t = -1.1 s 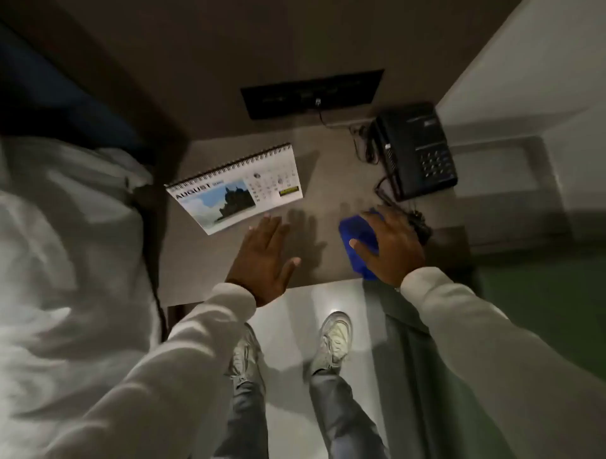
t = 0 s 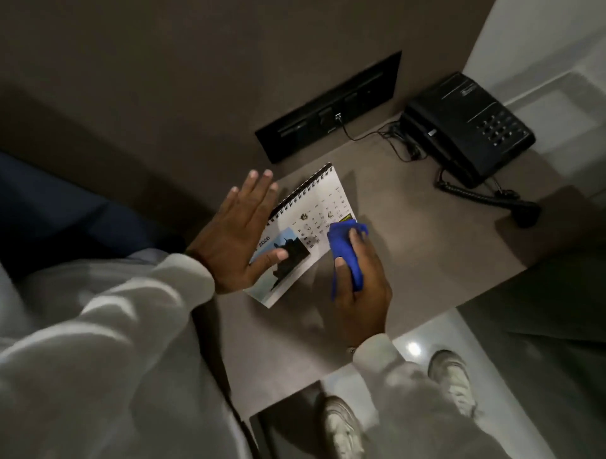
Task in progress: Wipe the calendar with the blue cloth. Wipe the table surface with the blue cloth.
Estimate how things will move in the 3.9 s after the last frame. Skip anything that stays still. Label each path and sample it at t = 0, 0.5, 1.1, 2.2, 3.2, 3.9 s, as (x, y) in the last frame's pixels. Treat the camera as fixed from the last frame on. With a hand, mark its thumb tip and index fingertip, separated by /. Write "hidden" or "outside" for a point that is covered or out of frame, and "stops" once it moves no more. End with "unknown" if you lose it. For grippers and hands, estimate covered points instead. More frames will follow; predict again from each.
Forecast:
blue cloth: (346, 252) (310, 237) (306, 240) (335, 216) (331, 280) (460, 223)
left hand: (286, 249)/(273, 186) (295, 260)/(290, 187) (298, 260)/(293, 187) (297, 268)/(292, 190) (291, 257)/(287, 189) (207, 269)/(215, 263)
right hand: (342, 259)/(354, 232) (285, 249)/(311, 225) (284, 253)/(304, 230) (318, 222)/(338, 204) (328, 295)/(331, 268) (372, 204)/(383, 175)

